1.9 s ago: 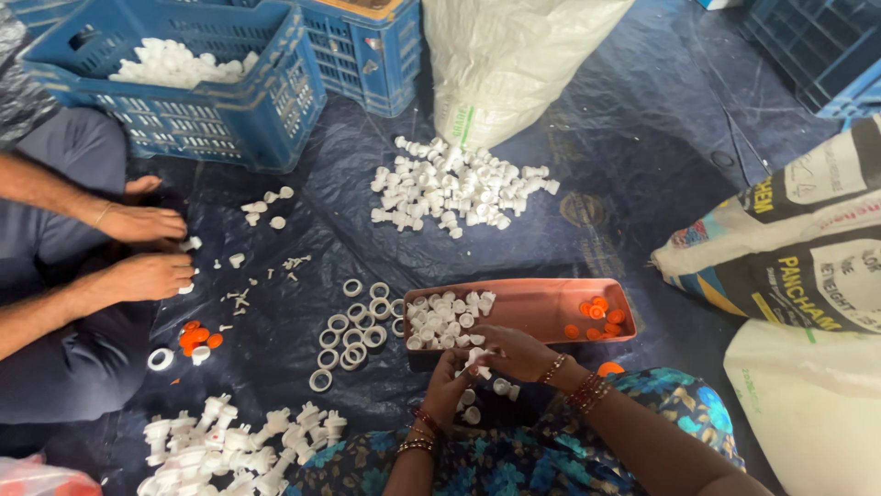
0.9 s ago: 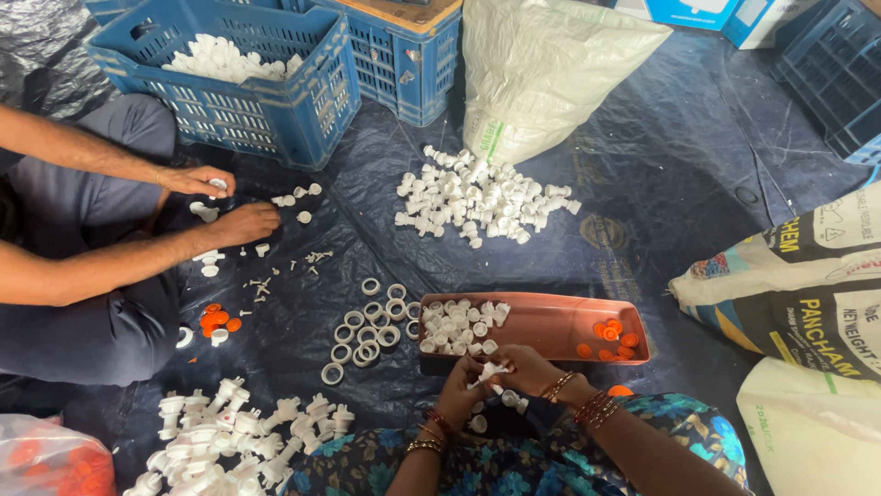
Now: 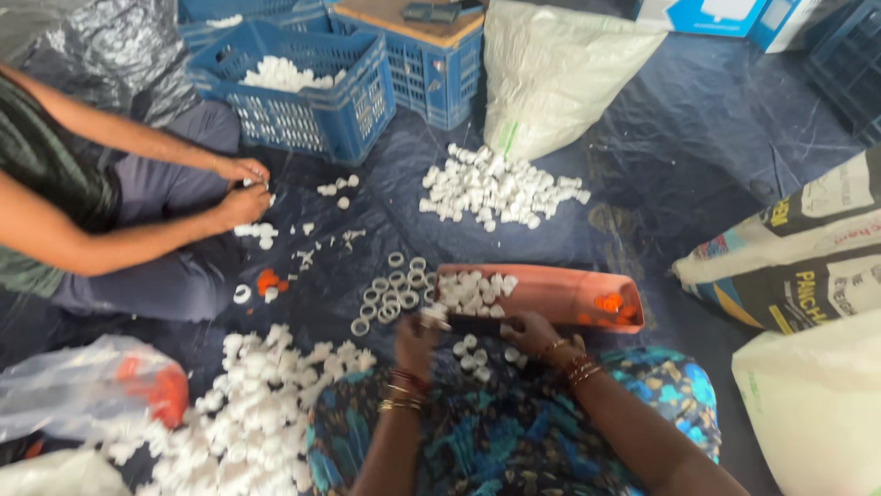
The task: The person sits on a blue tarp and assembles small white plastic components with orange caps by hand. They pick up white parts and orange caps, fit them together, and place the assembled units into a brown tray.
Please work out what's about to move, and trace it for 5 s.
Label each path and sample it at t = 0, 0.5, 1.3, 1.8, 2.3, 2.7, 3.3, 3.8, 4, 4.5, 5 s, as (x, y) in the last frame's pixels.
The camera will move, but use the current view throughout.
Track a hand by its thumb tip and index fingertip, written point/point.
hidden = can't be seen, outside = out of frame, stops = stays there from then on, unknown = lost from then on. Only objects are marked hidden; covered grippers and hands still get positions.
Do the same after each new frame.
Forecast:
white plastic tap body: hidden hidden hidden hidden hidden hidden hidden hidden hidden (493, 199) (460, 315)
left hand: (434, 324)/(423, 320) (259, 422)/(248, 433) (469, 443)/(452, 462) outside outside (498, 491)/(494, 490) (469, 425)/(470, 417) (431, 298)/(433, 301) (437, 301)/(438, 305) (447, 297)/(446, 298) (448, 294)/(467, 303)
right hand: (502, 337)/(505, 326) (522, 374)/(519, 361) (496, 382)/(484, 371) (514, 373)/(505, 347) (533, 401)/(519, 374) (484, 427)/(498, 423) (480, 398)/(482, 390) (501, 280)/(494, 264) (514, 234)/(516, 220) (491, 213)/(489, 212) (563, 298)/(558, 286)

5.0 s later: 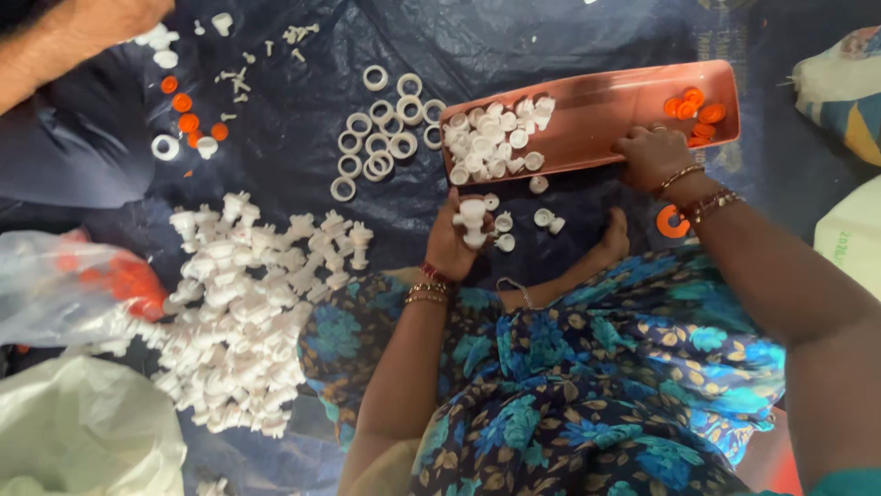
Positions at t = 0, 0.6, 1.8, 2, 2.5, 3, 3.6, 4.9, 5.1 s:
white plastic tap body: (472, 220) (473, 212) (498, 220) (499, 222) (491, 210) (500, 208) (497, 213) (402, 201) (417, 190)
orange cap: hidden hidden (512, 217) (510, 219) (495, 202) (508, 200) hidden hidden hidden
white plastic cap: hidden hidden hidden hidden hidden (535, 174) (506, 206) (406, 195) (422, 184)
left hand: (453, 193)/(480, 200) (457, 197)/(478, 190) (524, 233)/(502, 205) (525, 232)/(504, 204) (513, 212)/(489, 192) (520, 216)/(500, 192) (522, 220)/(499, 193) (402, 197)/(396, 189) (419, 185)/(414, 178)
right hand: (613, 173)/(606, 153) (649, 136)/(657, 118) (519, 217)/(519, 208) (519, 218)/(515, 207) (543, 145)/(544, 139) (529, 176)/(534, 162) (519, 204)/(511, 193) (404, 175)/(397, 165) (413, 169)/(411, 143)

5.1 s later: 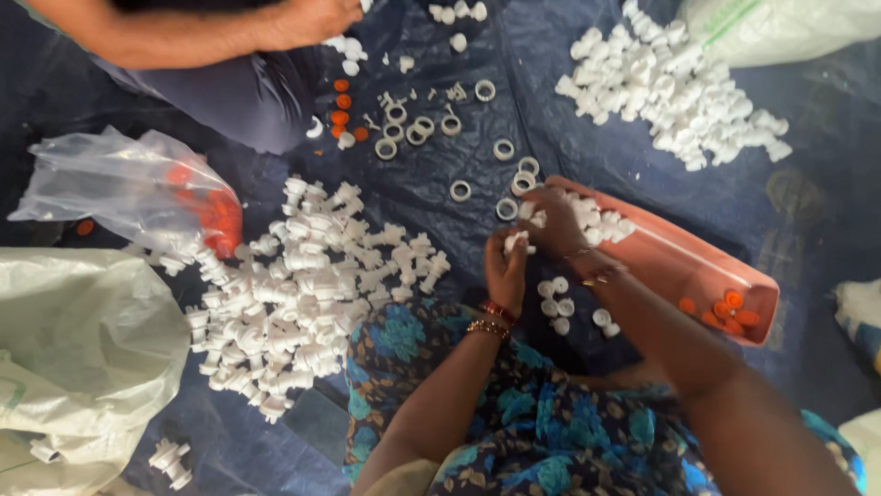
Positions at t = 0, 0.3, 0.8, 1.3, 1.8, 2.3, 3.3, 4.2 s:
white plastic tap body: (518, 244) (593, 271) (597, 289) (603, 289) (600, 290) (590, 288) (589, 304) (577, 295)
white plastic cap: (524, 241) (610, 270) (614, 288) (618, 286) (617, 288) hidden hidden hidden
white threaded ring: (530, 212) (638, 268) (609, 287) (613, 286) (611, 288) (597, 286) (595, 304) (583, 293)
left hand: (523, 240)/(519, 233) (600, 286)/(596, 260) (602, 301)/(600, 274) (607, 302)/(605, 277) (602, 304)/(601, 278) (583, 297)/(590, 274) (586, 311)/(581, 299) (585, 303)/(576, 287)
right hand: (520, 225)/(527, 203) (639, 274)/(639, 272) (613, 303)/(614, 272) (617, 295)/(618, 271) (615, 305)/(618, 256) (598, 292)/(606, 249) (591, 310)/(597, 293) (586, 303)/(582, 284)

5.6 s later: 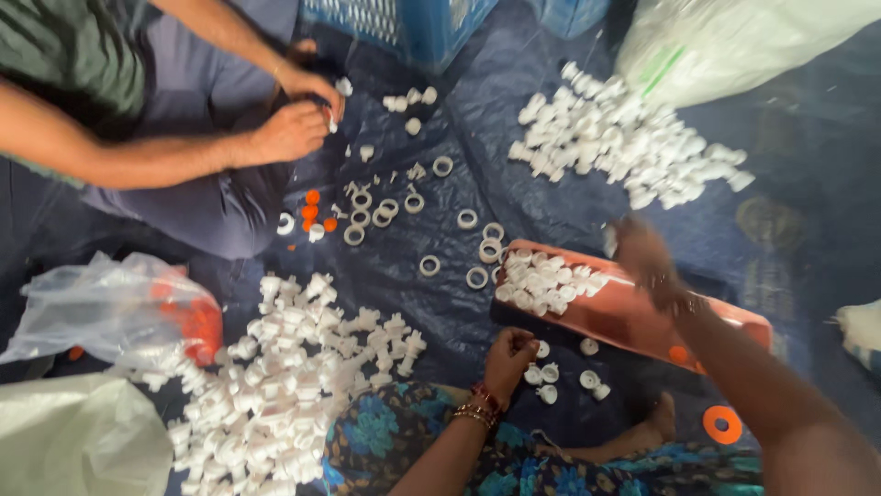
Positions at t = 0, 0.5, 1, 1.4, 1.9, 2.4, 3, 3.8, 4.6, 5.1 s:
white plastic tap body: (610, 241) (551, 339) (524, 331) (529, 331) (573, 334) (572, 350) (574, 353) (569, 351) (560, 338) (584, 350)
orange cap: hidden hidden hidden hidden (599, 321) (579, 342) (579, 346) (577, 349) (565, 333) (596, 346)
white plastic cap: hidden hidden hidden hidden hidden hidden hidden hidden (629, 283) (611, 358)
left hand: (540, 342)/(535, 334) (556, 326)/(560, 330) (532, 317)/(533, 317) (532, 313)/(534, 308) (574, 346)/(574, 320) (572, 351)/(580, 337) (575, 358)/(587, 340) (586, 368)/(572, 336) (574, 347)/(558, 322) (599, 369)/(588, 336)
right hand: (620, 244)/(612, 233) (649, 296)/(649, 276) (691, 293)/(690, 276) (681, 294)/(680, 278) (607, 330)/(607, 319) (589, 346)/(588, 338) (589, 353)/(583, 349) (614, 353)/(593, 342) (625, 284)/(630, 276) (622, 359)/(614, 342)

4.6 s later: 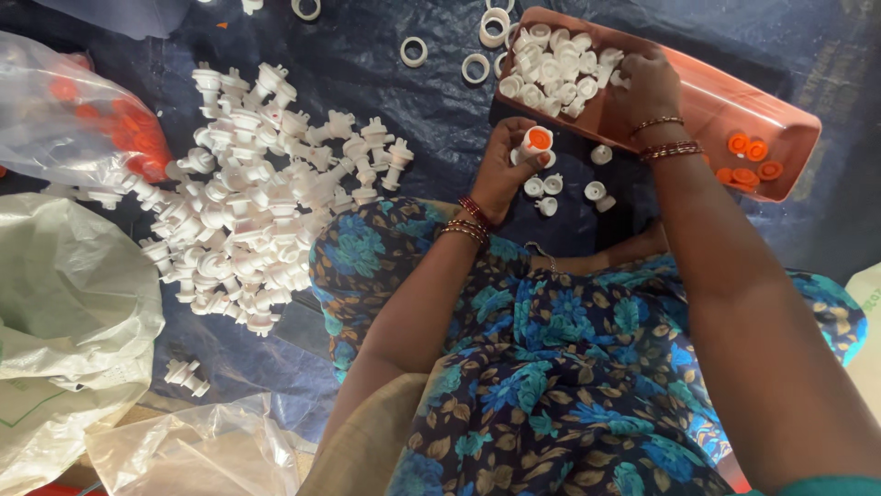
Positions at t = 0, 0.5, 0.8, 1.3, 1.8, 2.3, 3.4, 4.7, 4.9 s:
white plastic tap body: (533, 145) (558, 160) (554, 165) (553, 159) (541, 150) (432, 119) (555, 161) stops
orange cap: (540, 139) (572, 156) hidden hidden hidden hidden hidden hidden hidden
white plastic cap: (619, 79) (587, 170) (573, 166) (567, 156) (558, 143) (437, 110) (578, 157) stops
left hand: (548, 156)/(534, 125) (570, 181)/(567, 144) (568, 183)/(567, 148) (570, 176)/(567, 142) (566, 161)/(556, 121) (437, 118)/(430, 108) (566, 170)/(561, 151) stops
right hand: (614, 80)/(624, 69) (600, 171)/(594, 151) (586, 161)/(586, 150) (577, 165)/(581, 144) (575, 140)/(576, 125) (445, 88)/(435, 72) (570, 183)/(562, 142) (578, 179)/(577, 109) (575, 179)/(577, 109)

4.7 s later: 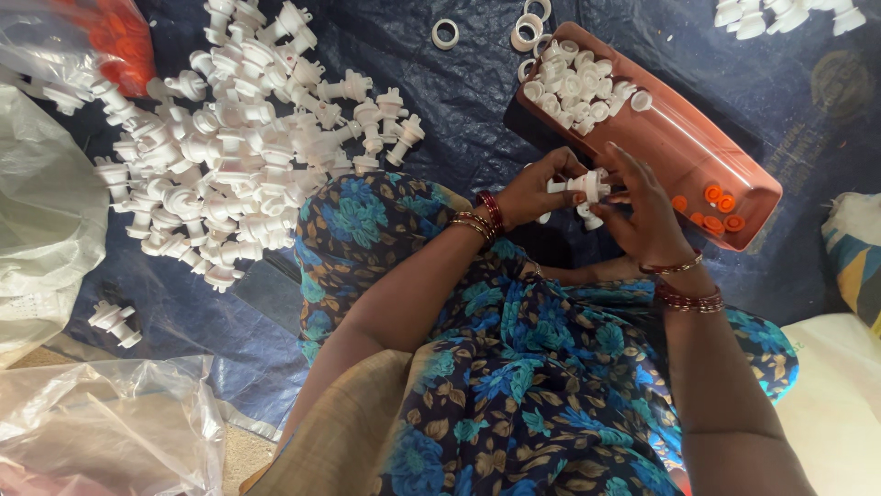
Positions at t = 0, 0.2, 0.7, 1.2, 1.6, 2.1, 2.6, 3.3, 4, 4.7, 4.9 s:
white plastic tap body: (578, 185) (578, 185) (579, 184) (576, 187) (583, 188) (573, 188) (579, 198) (596, 176) hidden hidden hidden
white plastic tap body: hidden hidden hidden hidden hidden hidden hidden hidden hidden (570, 196) (555, 184)
left hand: (584, 199)/(581, 178) (583, 199)/(580, 176) (584, 195)/(576, 179) (580, 194)/(576, 178) (578, 185)/(573, 183) (578, 197)/(574, 180) (578, 201)/(577, 201) (550, 184)/(536, 155) (523, 181)/(516, 177) (554, 204)/(565, 162) (557, 194)/(566, 169)
right hand: (594, 206)/(613, 143) (592, 205)/(613, 143) (595, 203)/(613, 144) (591, 202)/(606, 149) (592, 198)/(601, 156) (585, 194)/(584, 172) (585, 211)/(584, 178) (604, 179)/(604, 168) (683, 44)/(699, 19) (578, 212)/(580, 184) (639, 164)/(652, 141)

